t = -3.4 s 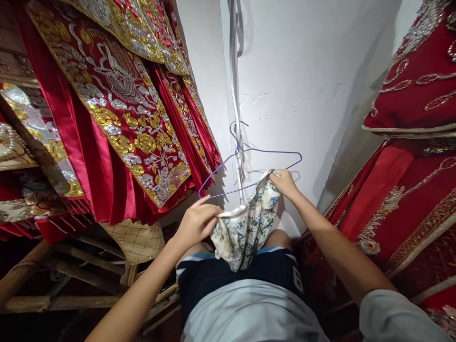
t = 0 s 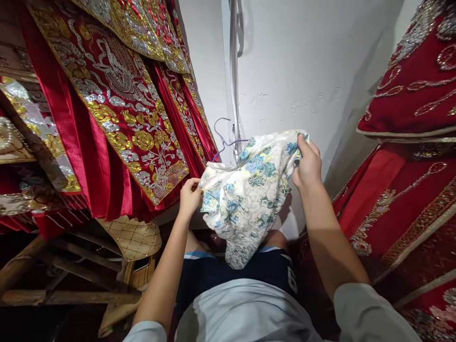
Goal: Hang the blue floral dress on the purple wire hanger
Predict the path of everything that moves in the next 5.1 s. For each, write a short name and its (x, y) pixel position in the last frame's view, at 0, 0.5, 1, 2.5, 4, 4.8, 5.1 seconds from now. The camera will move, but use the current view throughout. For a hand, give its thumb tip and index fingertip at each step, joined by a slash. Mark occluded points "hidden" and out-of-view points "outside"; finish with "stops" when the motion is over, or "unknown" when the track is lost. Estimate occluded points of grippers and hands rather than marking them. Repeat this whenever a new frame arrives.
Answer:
blue floral dress: (248, 195) (192, 255) (237, 206) (235, 198) (242, 200) (245, 239) (251, 243)
purple wire hanger: (239, 155) (201, 226) (247, 162) (232, 165) stops
left hand: (203, 188)/(205, 182) (215, 190)/(212, 195) (204, 196)/(219, 200) (236, 230)/(238, 229) unknown
right hand: (299, 138)/(289, 140) (246, 215)/(238, 204) (301, 173)/(295, 178) (234, 218)/(233, 226) (246, 202)/(248, 212) (253, 195)/(237, 204) (255, 225)/(249, 225)

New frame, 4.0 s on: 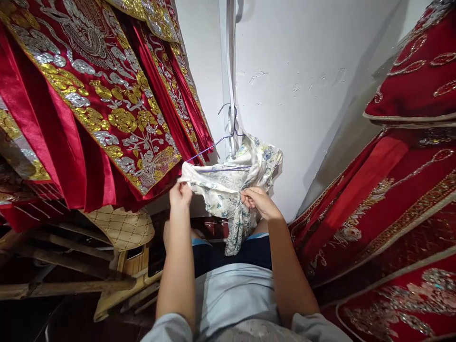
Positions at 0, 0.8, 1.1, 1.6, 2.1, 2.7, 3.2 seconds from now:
blue floral dress: (237, 190) (240, 230) (246, 233) (243, 227) (214, 207) (227, 210) (225, 211)
purple wire hanger: (229, 152) (229, 152) (229, 152) (229, 152) (229, 152) (243, 153) (241, 154)
right hand: (242, 193)/(244, 202) (249, 185)/(232, 194) (251, 216)/(244, 215) (277, 190)/(275, 188) (244, 171)/(250, 178) (255, 177)/(257, 183) (254, 182)/(250, 183)

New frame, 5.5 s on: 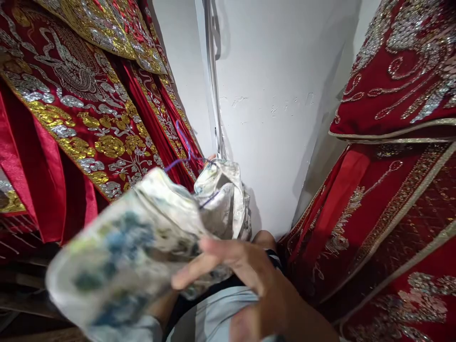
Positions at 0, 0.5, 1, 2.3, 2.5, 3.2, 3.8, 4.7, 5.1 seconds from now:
blue floral dress: hidden hidden (207, 220) (210, 213) (210, 215) (215, 209) (219, 213) (222, 211) (233, 219)
right hand: outside/(186, 264) (286, 216)/(267, 225) (223, 226)/(228, 239) (228, 239)/(232, 244) (233, 233)/(241, 239) (225, 188)/(224, 191) (219, 169)/(220, 175) (228, 206)/(229, 214) (233, 219)/(237, 229)

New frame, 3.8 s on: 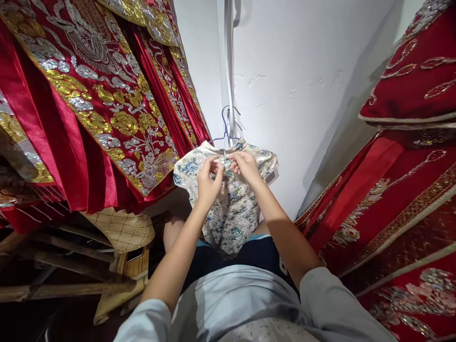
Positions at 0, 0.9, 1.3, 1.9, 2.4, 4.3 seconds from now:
blue floral dress: (228, 198) (231, 195) (241, 204) (244, 236) (224, 214) (236, 195)
left hand: (224, 168)/(222, 160) (167, 170)/(166, 178) (218, 193)/(220, 196) unknown
right hand: (230, 154)/(230, 159) (237, 191)/(238, 199) (241, 204)/(245, 214) (244, 224)/(239, 221) (253, 175)/(245, 166) (280, 155)/(268, 153)

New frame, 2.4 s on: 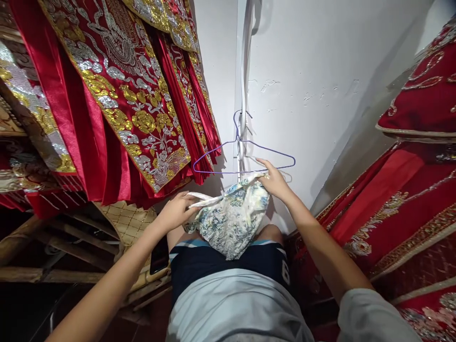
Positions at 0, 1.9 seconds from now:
blue floral dress: (230, 217) (243, 198)
left hand: (200, 210)/(199, 210) (194, 175)/(194, 173)
right hand: (262, 180)/(254, 170) (291, 162)/(278, 159)

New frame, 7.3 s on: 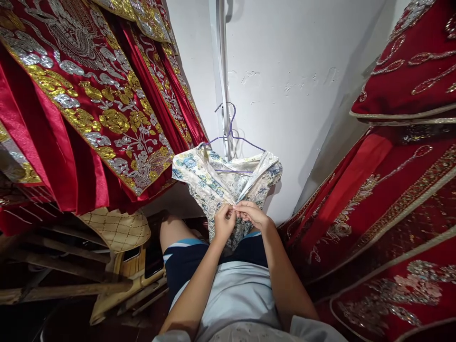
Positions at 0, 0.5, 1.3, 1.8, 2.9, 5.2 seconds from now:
blue floral dress: (228, 190) (225, 191) (224, 195) (234, 190) (234, 213) (226, 195)
purple wire hanger: (229, 153) (229, 153) (229, 153) (229, 153) (229, 153) (225, 142)
left hand: (234, 210)/(235, 214) (236, 211)/(233, 217) (215, 142)/(216, 149) (188, 192)/(187, 188) unknown
right hand: (233, 207)/(237, 211) (226, 157)/(228, 161) (227, 164)/(230, 169) (233, 195)/(237, 199) (245, 191)/(243, 191) (267, 164)/(260, 172)

